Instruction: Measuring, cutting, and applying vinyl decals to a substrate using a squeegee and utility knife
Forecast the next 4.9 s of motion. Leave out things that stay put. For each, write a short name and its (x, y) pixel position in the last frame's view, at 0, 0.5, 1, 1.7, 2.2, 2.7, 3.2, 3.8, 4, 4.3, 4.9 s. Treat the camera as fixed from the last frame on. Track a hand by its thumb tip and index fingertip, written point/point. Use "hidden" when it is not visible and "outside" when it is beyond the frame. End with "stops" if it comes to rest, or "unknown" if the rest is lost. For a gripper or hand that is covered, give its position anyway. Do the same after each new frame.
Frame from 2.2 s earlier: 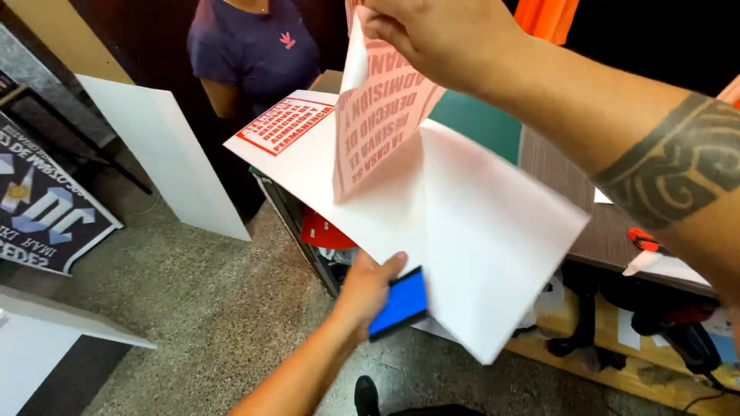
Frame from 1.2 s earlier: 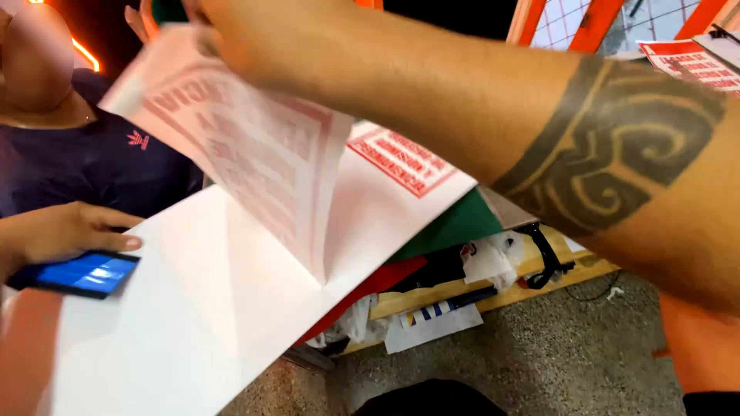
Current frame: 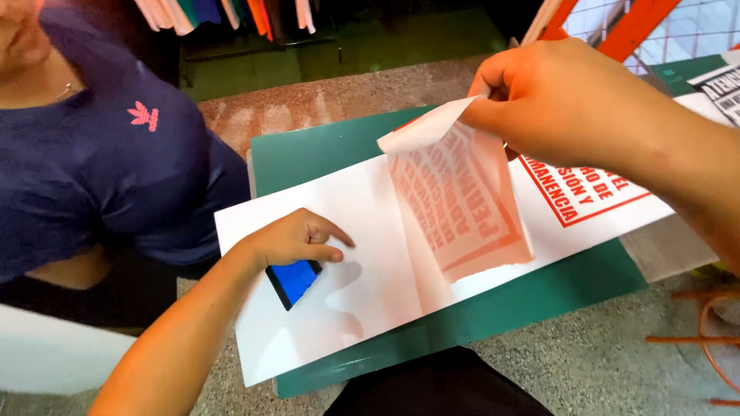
long white sign board: (445, 237) (444, 255) (453, 227) (447, 218) stops
blue squeegee: (294, 278) (295, 258) (313, 263) (330, 233) (358, 218) (393, 240) (387, 172) (376, 199) (411, 243) (457, 300) (406, 181)
translucent decal sheet with red lettering: (457, 202) (430, 216) (472, 171) (507, 179) (506, 183) (505, 184) (513, 197) (506, 186) (503, 182) (499, 186) (509, 189)
left hand: (340, 259)/(348, 252) (341, 241)/(347, 197) (345, 224)/(322, 189) (338, 232)/(331, 236) (359, 226)/(351, 226) (387, 239)/(401, 227) (382, 176)/(392, 168) (376, 193)/(359, 198) (414, 236)/(399, 233) (457, 295)/(462, 260) (402, 189)/(411, 176)
right hand: (477, 109)/(486, 135) (459, 124)/(477, 138) (514, 79)/(527, 101) (549, 105)/(578, 127) (548, 109)/(566, 133) (552, 115)/(577, 139) (568, 116)/(589, 141) (551, 117)/(580, 142) (549, 112)/(576, 138) (543, 115)/(570, 138) (552, 120)/(575, 145)

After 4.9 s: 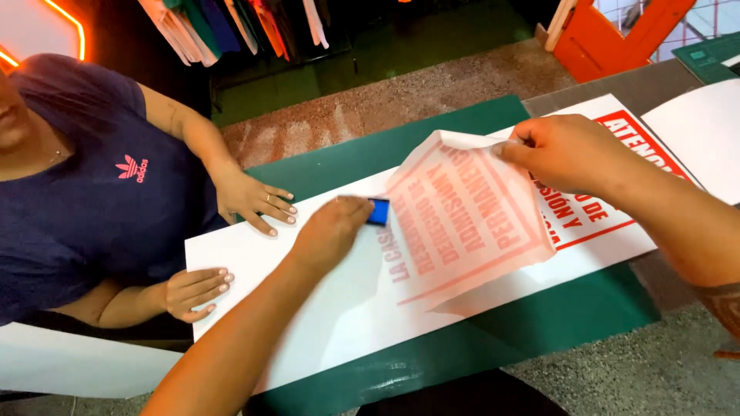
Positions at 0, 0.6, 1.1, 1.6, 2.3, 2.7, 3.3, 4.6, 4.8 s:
blue squeegee: (370, 211) (342, 208) (434, 317) (402, 267) (349, 193) (412, 259) (433, 289) (451, 254) (524, 313)
left hand: (366, 220)/(375, 205) (345, 201)/(330, 215) (436, 308)/(423, 300) (396, 275)/(402, 261) (352, 180)/(336, 195) (413, 248)/(393, 261) (427, 297)/(435, 280) (456, 243)/(433, 246) (522, 306)/(505, 295)
right hand: (500, 145)/(531, 170) (501, 150)/(536, 168) (495, 150)/(523, 173) (499, 160)/(530, 180) (510, 155)/(533, 175) (501, 160)/(530, 176) (517, 164)/(532, 183) (517, 174)/(523, 190) (514, 172)/(517, 187)

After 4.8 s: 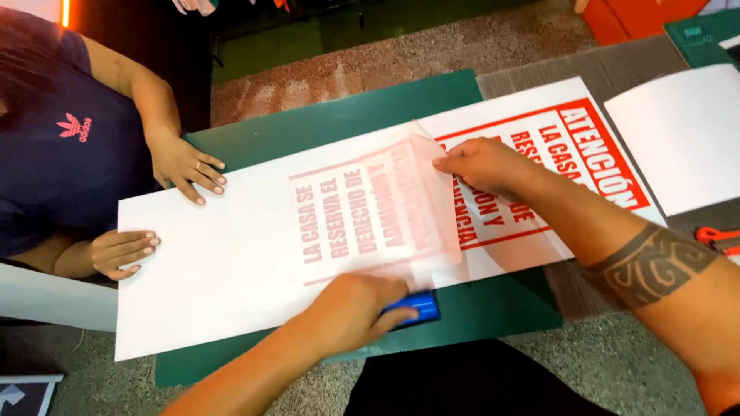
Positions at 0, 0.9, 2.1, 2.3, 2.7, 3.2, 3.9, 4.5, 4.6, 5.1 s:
blue squeegee: (409, 310) (336, 95) (379, 202) (374, 143) (341, 159) (425, 274) (391, 154) (368, 169) (388, 197) (389, 224)
left hand: (405, 303)/(399, 290) (340, 121)/(331, 123) (371, 209)/(378, 202) (366, 150)/(369, 146) (348, 147)/(331, 152) (431, 259)/(410, 260) (389, 162)/(393, 151) (374, 162)/(360, 168) (392, 185)/(376, 192) (408, 247)/(393, 249)
right hand: (436, 164)/(441, 179) (439, 159)/(445, 173) (441, 166)/(455, 188) (436, 165)/(458, 183) (435, 172)/(455, 184) (436, 167)/(451, 185) (440, 166)/(452, 183) (438, 173)/(451, 184) (437, 175)/(450, 185) (443, 173)/(455, 188)

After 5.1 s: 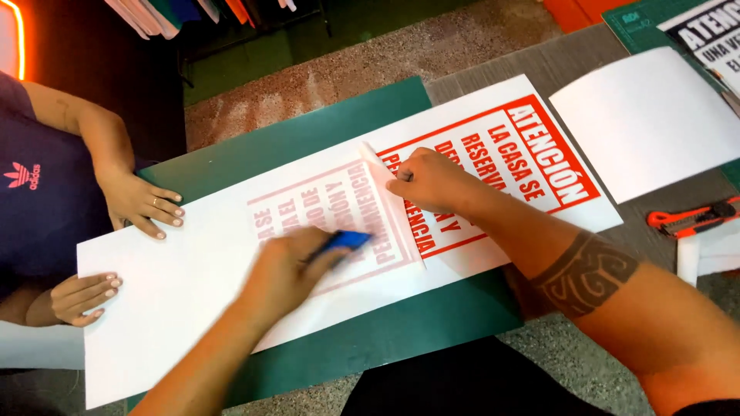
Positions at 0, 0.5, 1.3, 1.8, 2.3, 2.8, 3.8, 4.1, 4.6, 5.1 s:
blue squeegee: (341, 243) (363, 175) (335, 163) (398, 290) (366, 159) (385, 215) (141, 290) (129, 289) (124, 288) (133, 284)
left hand: (361, 264)/(348, 266) (357, 186)/(366, 173) (339, 156)/(324, 160) (403, 311)/(396, 298) (356, 176)/(364, 162) (373, 225)/(375, 225) (121, 281)/(124, 273) (110, 279)/(114, 276) (99, 281)/(103, 270) (108, 276)/(110, 268)
right hand: (396, 182)/(410, 196) (395, 181)/(411, 193) (426, 180)/(429, 154) (429, 185)/(433, 155) (430, 182)/(430, 155) (428, 185)/(429, 156) (249, 260)/(242, 247) (197, 274)/(192, 276) (199, 337)/(186, 355) (182, 349)/(170, 380)

